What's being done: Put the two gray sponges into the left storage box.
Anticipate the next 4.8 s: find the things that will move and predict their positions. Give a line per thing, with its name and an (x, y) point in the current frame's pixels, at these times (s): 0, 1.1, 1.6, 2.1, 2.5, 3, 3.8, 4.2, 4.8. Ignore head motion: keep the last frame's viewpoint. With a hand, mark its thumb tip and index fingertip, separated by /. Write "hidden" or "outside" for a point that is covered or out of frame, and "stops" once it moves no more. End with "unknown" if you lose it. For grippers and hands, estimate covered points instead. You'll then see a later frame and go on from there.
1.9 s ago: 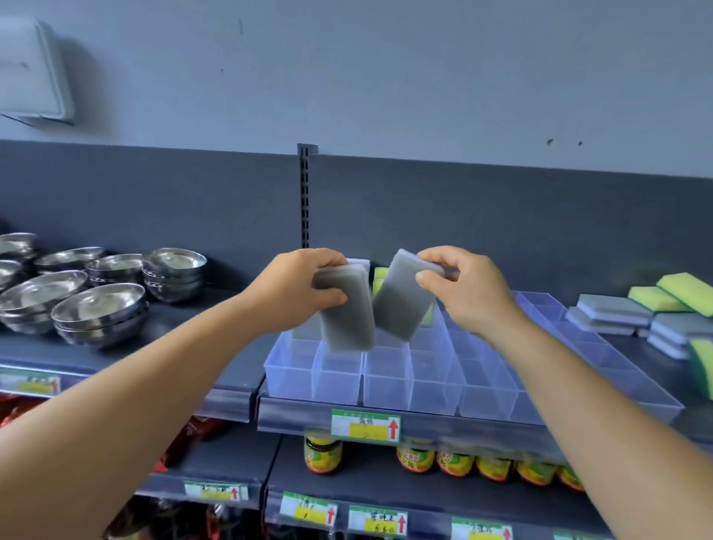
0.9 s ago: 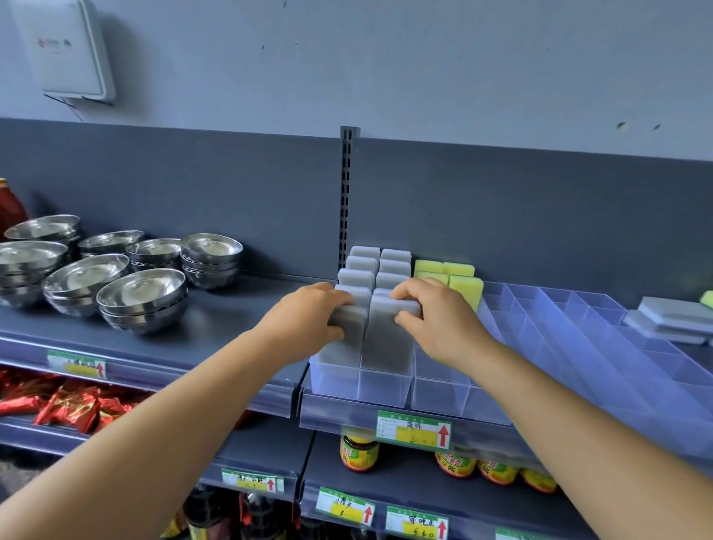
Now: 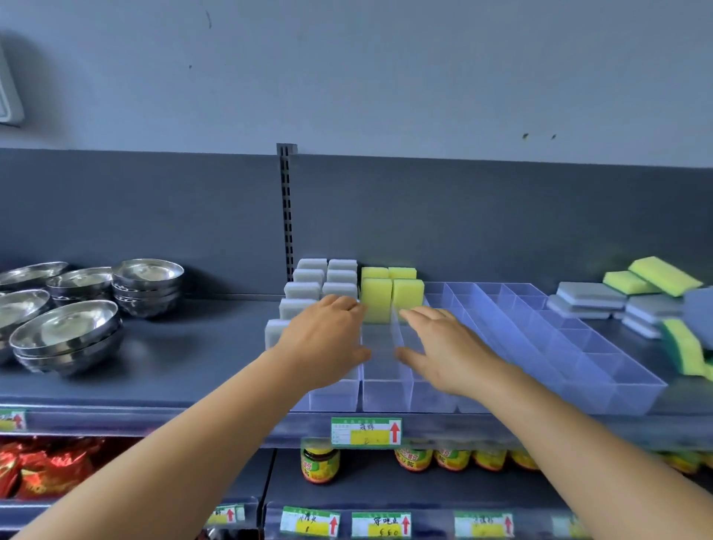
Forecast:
gray sponge: hidden outside outside outside outside (656, 280) (449, 261) (433, 267) (439, 282)
gray sponge: hidden outside outside outside outside outside (496, 253) (481, 255) (469, 274)
left hand: (376, 341)/(366, 308) (712, 337)/(691, 300) outside outside/(700, 294) outside/(711, 276) (688, 284)/(656, 241) (445, 251)/(450, 232) (426, 253)/(433, 240) (432, 269)/(438, 263)
right hand: (392, 343)/(398, 303) outside outside outside outside (685, 273)/(671, 233) (496, 243)/(488, 232) (486, 246)/(478, 241) (470, 269)/(465, 263)

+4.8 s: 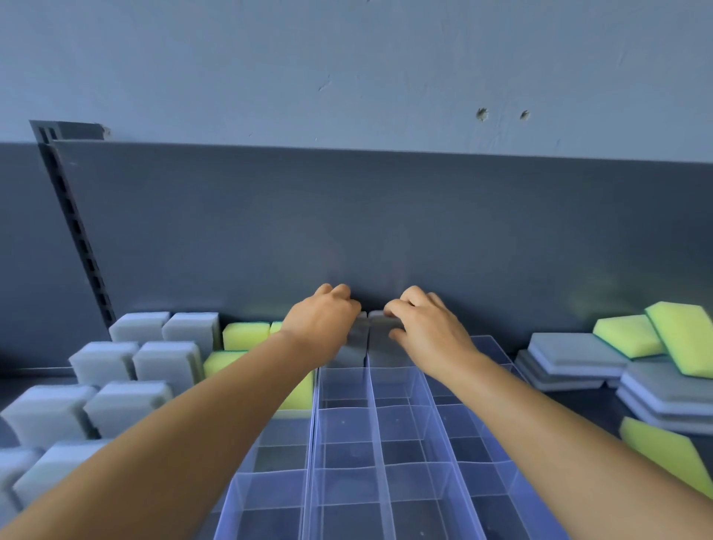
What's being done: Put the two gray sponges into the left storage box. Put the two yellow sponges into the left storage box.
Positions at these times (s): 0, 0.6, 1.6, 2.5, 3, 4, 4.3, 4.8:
gray sponge: (352, 341) (342, 330) stops
yellow sponge with green pad: (666, 454) (666, 454) (666, 454) outside (494, 395) (202, 410) (205, 428) (202, 436)
yellow sponge with green pad: outside outside outside outside (599, 404) (276, 401) (273, 417) (275, 423)
left hand: (336, 325)/(349, 313) (425, 337)/(419, 304) outside/(706, 439) outside/(710, 339) (515, 384)/(486, 312) (198, 389)/(208, 348) (205, 407)/(214, 369) (221, 424)/(222, 373)
right hand: (394, 325)/(390, 312) (444, 340)/(447, 289) outside outside (571, 371)/(559, 318) (289, 368)/(287, 346) (277, 388)/(280, 365) (267, 417)/(278, 364)

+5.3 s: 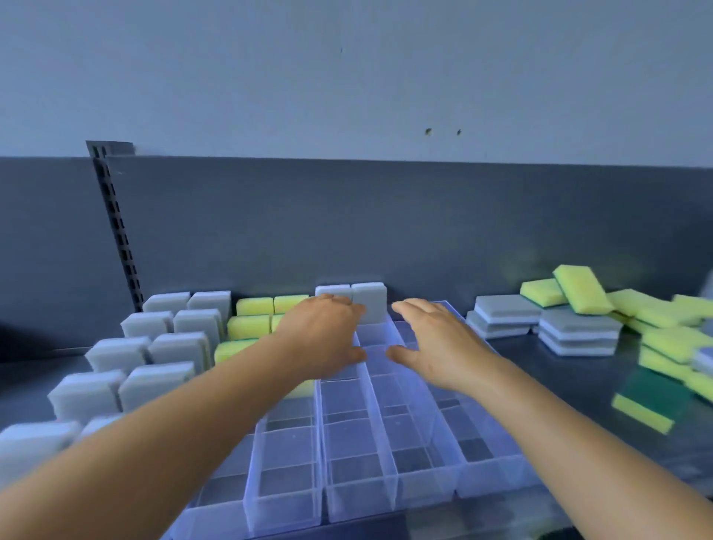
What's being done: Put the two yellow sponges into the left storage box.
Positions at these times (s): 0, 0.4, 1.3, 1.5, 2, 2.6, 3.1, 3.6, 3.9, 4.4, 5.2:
yellow sponge with green pad: (652, 400) (652, 400) (652, 400) (638, 376) (620, 360) (571, 332) (426, 342) (247, 363) (223, 379) (230, 407) (242, 411)
yellow sponge with green pad: (676, 342) (676, 342) (676, 342) (661, 343) (632, 353) (576, 328) (458, 335) (337, 348) (288, 366) (291, 390) (287, 397)
left hand: (368, 344)/(360, 311) (512, 355)/(493, 322) (664, 399)/(633, 370) (631, 390)/(602, 355) (601, 375)/(603, 320) (564, 332)/(554, 288) (432, 320)/(428, 289) (244, 340)/(253, 309) (224, 360)/(236, 324) (233, 392)/(231, 363) (351, 359)/(339, 323)
right hand: (382, 343)/(390, 297) (521, 353)/(519, 309) (688, 363)/(682, 327) (674, 357)/(664, 336) (653, 368)/(627, 326) (562, 318)/(561, 278) (434, 323)/(440, 297) (305, 332)/(333, 303) (283, 343)/(288, 317) (287, 376)/(283, 352) (371, 362)/(374, 308)

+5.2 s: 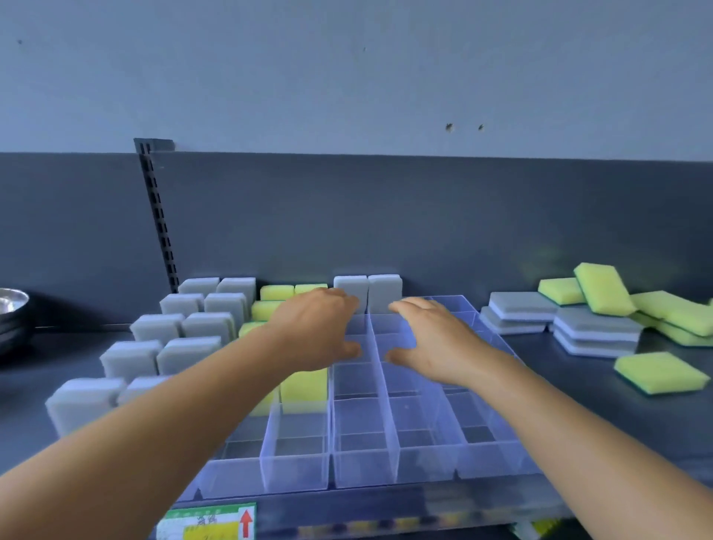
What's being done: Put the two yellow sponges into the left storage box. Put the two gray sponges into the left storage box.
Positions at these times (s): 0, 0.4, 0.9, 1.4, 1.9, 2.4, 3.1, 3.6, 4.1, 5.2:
yellow sponge with green pad: (561, 291) (561, 291) (561, 291) (567, 289) (560, 266) (501, 270) (335, 349) (235, 400) (231, 429) (283, 408)
yellow sponge with green pad: (604, 288) (604, 288) (604, 288) (596, 287) (608, 274) (540, 274) (390, 327) (302, 392) (297, 415) (313, 392)
left hand: (362, 341)/(353, 308) (500, 332)/(481, 302) (584, 305)/(570, 275) (579, 294)/(557, 290) (552, 278)/(536, 255) (517, 271)/(477, 257) (345, 327)/(332, 299) (250, 370)/(250, 332) (244, 404)/(245, 366) (476, 339)/(456, 307)
right hand: (380, 345)/(386, 296) (516, 338)/(516, 300) (618, 311)/(620, 281) (594, 291)/(616, 256) (615, 272)/(630, 241) (545, 276)/(551, 243) (390, 305)/(390, 284) (305, 360)/(310, 333) (301, 393)/(299, 363) (488, 345)/(489, 296)

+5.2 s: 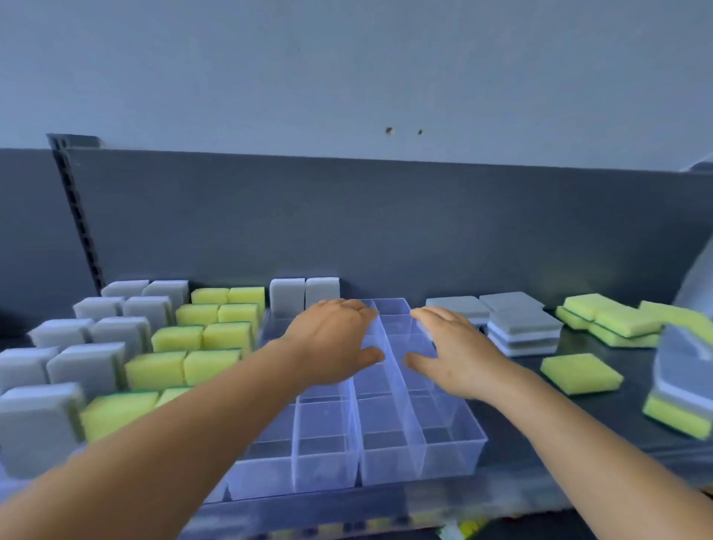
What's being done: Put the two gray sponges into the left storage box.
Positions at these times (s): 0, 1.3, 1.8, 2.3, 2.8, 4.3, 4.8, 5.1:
gray sponge: (457, 308) (457, 312) (454, 313) (428, 281) (322, 280) (290, 309) stops
gray sponge: (524, 323) (508, 321) (511, 318) (479, 279) (378, 276) (323, 308) stops
left hand: (386, 343)/(375, 311) (465, 309)/(460, 281) (463, 319)/(457, 284) (447, 281)/(442, 235) (325, 270)/(325, 253) (323, 304)/(313, 277) (426, 311)/(413, 294) (458, 324)/(441, 313)
right hand: (400, 349)/(409, 300) (518, 308)/(530, 280) (521, 309)/(524, 287) (487, 267)/(487, 245) (387, 261)/(377, 243) (340, 301)/(337, 266) (436, 308)/(436, 272) (484, 311)/(481, 280)

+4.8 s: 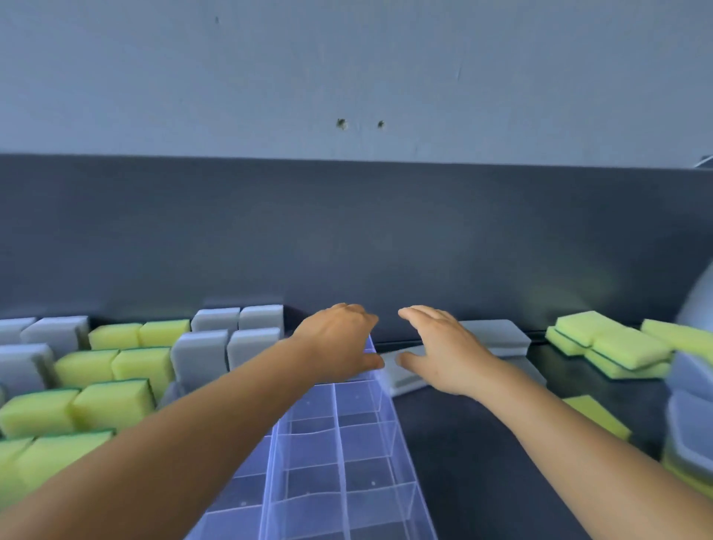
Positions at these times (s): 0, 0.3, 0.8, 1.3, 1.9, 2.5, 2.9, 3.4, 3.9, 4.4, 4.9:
gray sponge: (401, 374) (401, 374) (423, 368) (428, 323) (347, 345) (162, 391) (173, 387) (184, 407) (183, 401) stops
gray sponge: (495, 336) (495, 336) (487, 337) (487, 311) (407, 336) (237, 381) (234, 379) (238, 395) (241, 389) stops
left hand: (382, 353)/(369, 328) (426, 364)/(406, 349) (436, 372)/(420, 342) (443, 324)/(415, 291) (376, 330)/(362, 290) (182, 367)/(185, 325) (190, 365)/(200, 326) (188, 398)/(197, 361) (203, 402)/(216, 338) (357, 397)/(354, 347) (478, 378)/(471, 345)
right hand: (395, 348)/(398, 300) (458, 346)/(455, 305) (480, 347)/(471, 318) (463, 318)/(488, 275) (387, 317)/(403, 278) (249, 352)/(255, 313) (241, 355)/(242, 320) (241, 382)/(241, 351) (244, 402)/(256, 335) (381, 399)/(393, 335) (511, 391)/(503, 352)

